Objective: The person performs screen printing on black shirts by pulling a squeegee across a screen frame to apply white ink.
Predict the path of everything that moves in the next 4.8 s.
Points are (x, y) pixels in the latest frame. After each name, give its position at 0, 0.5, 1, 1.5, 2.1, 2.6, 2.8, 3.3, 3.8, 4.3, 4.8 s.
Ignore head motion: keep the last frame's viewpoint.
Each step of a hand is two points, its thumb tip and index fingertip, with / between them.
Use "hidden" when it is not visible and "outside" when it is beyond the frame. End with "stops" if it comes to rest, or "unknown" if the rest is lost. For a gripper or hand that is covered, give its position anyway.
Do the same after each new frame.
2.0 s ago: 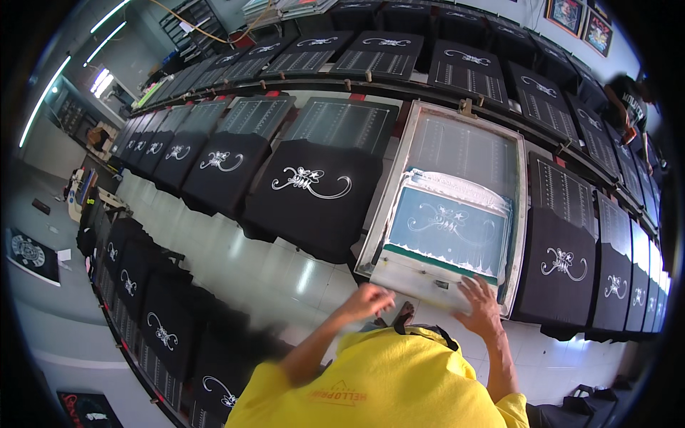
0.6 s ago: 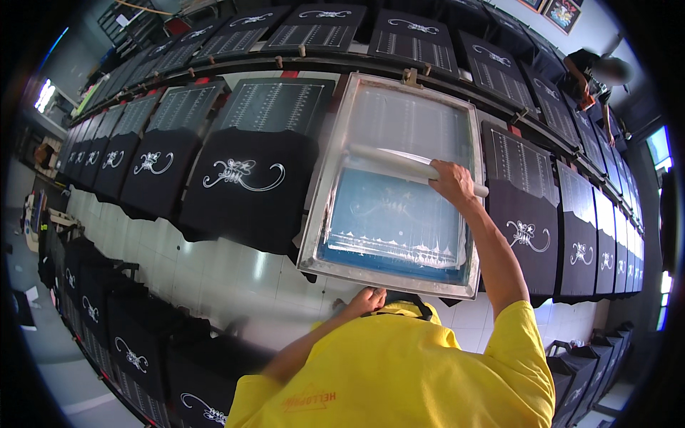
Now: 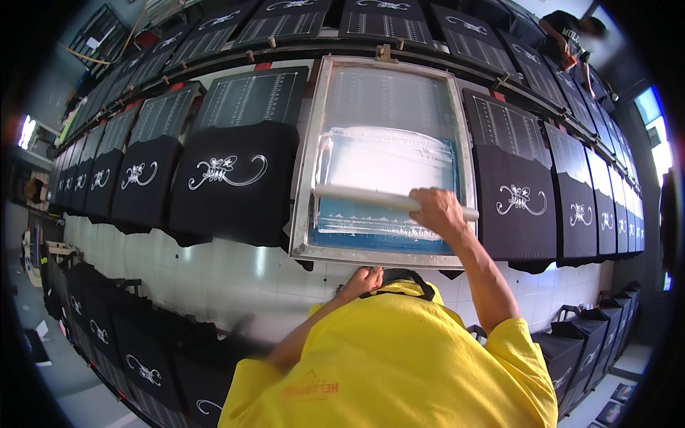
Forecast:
squeegee with green blade: (391, 203) (385, 245) (385, 245) (381, 248) (386, 248) (387, 240) (390, 222) (389, 230) (385, 214) (390, 153) (387, 199)
left hand: (380, 265)/(374, 283) (381, 272)/(380, 276) (340, 272)/(343, 276) (291, 220)/(286, 228) (299, 232)/(294, 220) (321, 255)/(332, 232) (319, 223)/(329, 215) (318, 227)/(328, 216) (320, 209)/(328, 200) (323, 152)/(334, 145) (315, 193)/(327, 183)
right hand: (413, 213)/(413, 200) (401, 271)/(403, 247) (459, 232)/(466, 219) (467, 231)/(467, 222) (463, 240)/(470, 225) (453, 261)/(445, 236) (452, 235)/(449, 221) (453, 242)/(454, 229) (448, 230)/(446, 216) (447, 166)/(445, 158) (451, 212)/(448, 202)

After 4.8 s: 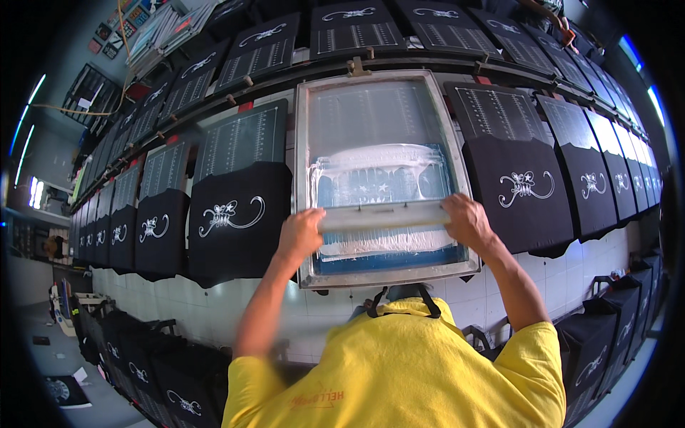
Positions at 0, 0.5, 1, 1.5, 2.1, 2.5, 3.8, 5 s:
squeegee with green blade: (383, 217) (386, 243) (381, 182) (379, 171) (389, 265) (386, 252) (385, 267) (382, 271)
left hand: (312, 225)/(322, 212) (322, 250)/(327, 241) (315, 194)/(322, 182) (307, 185)/(316, 175) (321, 276)/(328, 262) (320, 266)/(328, 251) (319, 285)/(329, 267) (291, 246)/(288, 259)
right hand: (450, 217)/(445, 208) (452, 245)/(447, 234) (440, 184)/(440, 174) (448, 173)/(443, 163) (452, 268)/(451, 259) (448, 258)/(447, 244) (438, 287)/(441, 261) (471, 230)/(469, 229)

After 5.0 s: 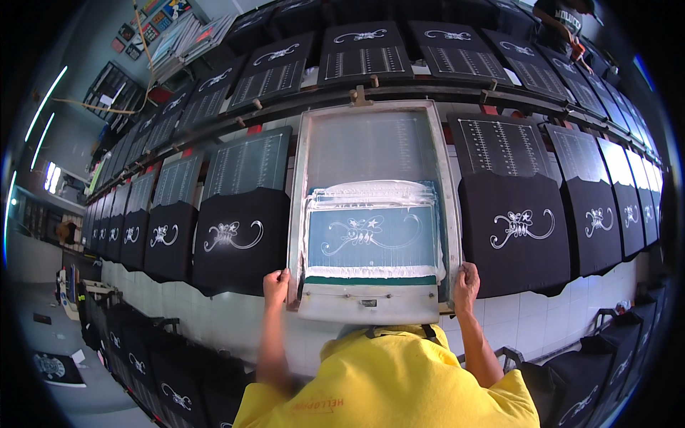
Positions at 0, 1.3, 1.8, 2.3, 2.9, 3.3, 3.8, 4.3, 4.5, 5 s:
metal screen printing frame: (372, 205) (495, 207) (516, 203) (512, 201) (514, 199) (512, 205) (521, 210) (515, 205) (513, 204) (508, 202)
squeegee with green blade: (369, 301) (494, 299) (514, 286) (512, 284) (511, 285) (510, 287) (521, 285) (520, 275) (523, 278) (523, 267)
left hand: (287, 269)/(284, 280) (405, 280)/(402, 284) (440, 265)/(435, 277) (436, 264)/(431, 276) (436, 265)/(429, 276) (439, 264)/(431, 274) (497, 316)/(495, 322) (508, 294)/(514, 303) (508, 295)/(511, 307) (507, 299)/(510, 309)
right hand: (462, 268)/(460, 267) (559, 261)/(557, 254) (571, 255)/(568, 249) (569, 253)/(566, 247) (566, 253)/(564, 247) (564, 252)/(562, 246) (547, 293)/(548, 274) (538, 284)/(540, 270) (542, 286)/(544, 273) (539, 277)/(540, 266)

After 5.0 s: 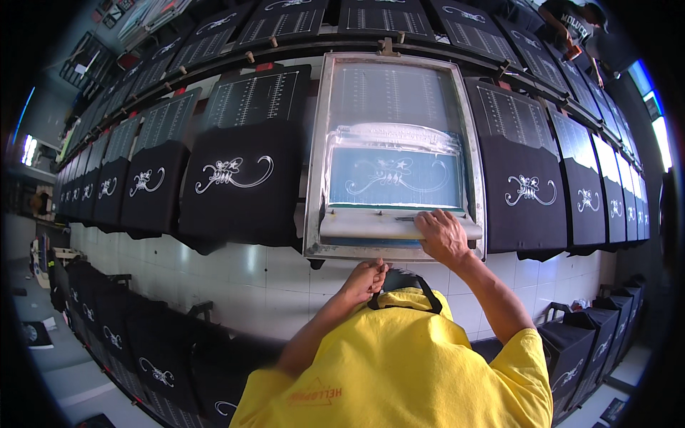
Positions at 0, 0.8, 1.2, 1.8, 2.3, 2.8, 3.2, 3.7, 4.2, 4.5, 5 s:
squeegee with green blade: (398, 225) (394, 227) (398, 224) (398, 153) (397, 229) (396, 214) (396, 160) (401, 138) (397, 232) (393, 241) (389, 244)
left hand: (382, 259)/(384, 272) (335, 241)/(342, 221) (338, 225)/(342, 215) (335, 153)/(344, 146) (331, 226)/(336, 216) (329, 214)/(337, 204) (333, 159)/(339, 154) (330, 138)/(335, 135) (330, 230)/(338, 221) (330, 253)/(339, 233) (300, 219)/(293, 214)
right hand: (423, 240)/(421, 226) (437, 238)/(430, 217) (458, 232)/(455, 219) (456, 164)/(455, 159) (458, 241)/(458, 230) (456, 227)/(455, 212) (452, 173)/(452, 164) (466, 152)/(461, 145) (455, 241)/(456, 232) (434, 268)/(449, 238) (475, 231)/(481, 216)

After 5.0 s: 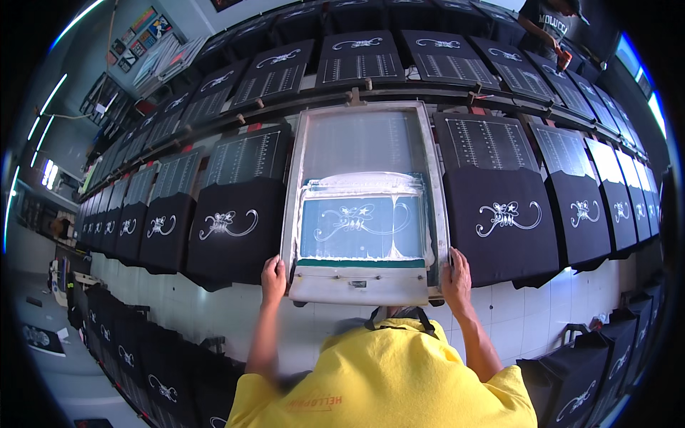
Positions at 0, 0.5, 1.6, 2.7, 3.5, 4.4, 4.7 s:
metal screen printing frame: (362, 198) (362, 196) (417, 193) (492, 196) stops
squeegee with green blade: (359, 282) (357, 283) (412, 289) (494, 275) (491, 275) (492, 276) (505, 271)
left hand: (282, 262)/(279, 257) (279, 253)/(279, 264) (321, 263)/(321, 265) (427, 252)/(421, 263) (424, 254)/(420, 263) (425, 252)/(419, 262) (453, 263)/(449, 263)
right hand: (446, 266)/(452, 250) (448, 258)/(449, 246) (504, 255)/(503, 244) (557, 249)/(556, 239) (556, 249)/(554, 239) (555, 245)/(555, 235) (549, 256)/(550, 244)

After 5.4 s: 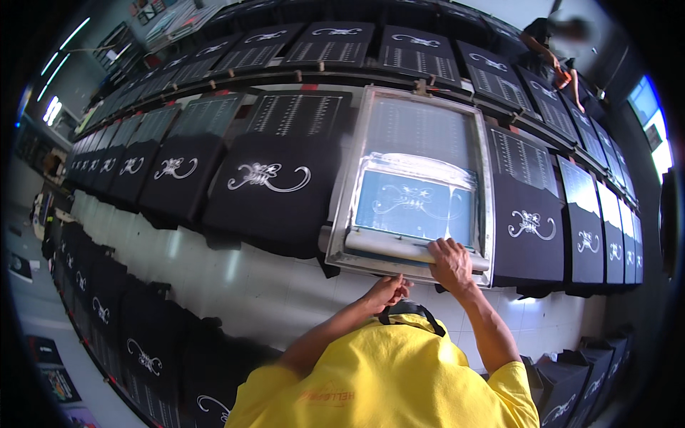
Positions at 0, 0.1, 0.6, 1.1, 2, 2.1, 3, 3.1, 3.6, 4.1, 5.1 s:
squeegee with green blade: (412, 251) (414, 253) (423, 177) (423, 171) (409, 261) (408, 262) (404, 269) (402, 270) (406, 266) (410, 258) (409, 256)
left hand: (400, 272)/(412, 286) (399, 273)/(410, 287) (403, 279)/(403, 299) (403, 282)/(397, 301) (403, 283)/(400, 295) (403, 285)/(401, 294) (324, 230)/(320, 230) (323, 231)/(319, 231) (325, 231)/(320, 227) (349, 267)/(363, 245) (354, 240)/(362, 232)
right hand: (435, 263)/(434, 247) (434, 264)/(434, 250) (442, 191)/(443, 179) (442, 180)/(440, 170) (423, 279)/(426, 261) (417, 286)/(424, 263) (487, 255)/(486, 248) (487, 256)/(486, 249) (486, 255)/(488, 248) (465, 284)/(459, 260) (467, 269)/(467, 255)

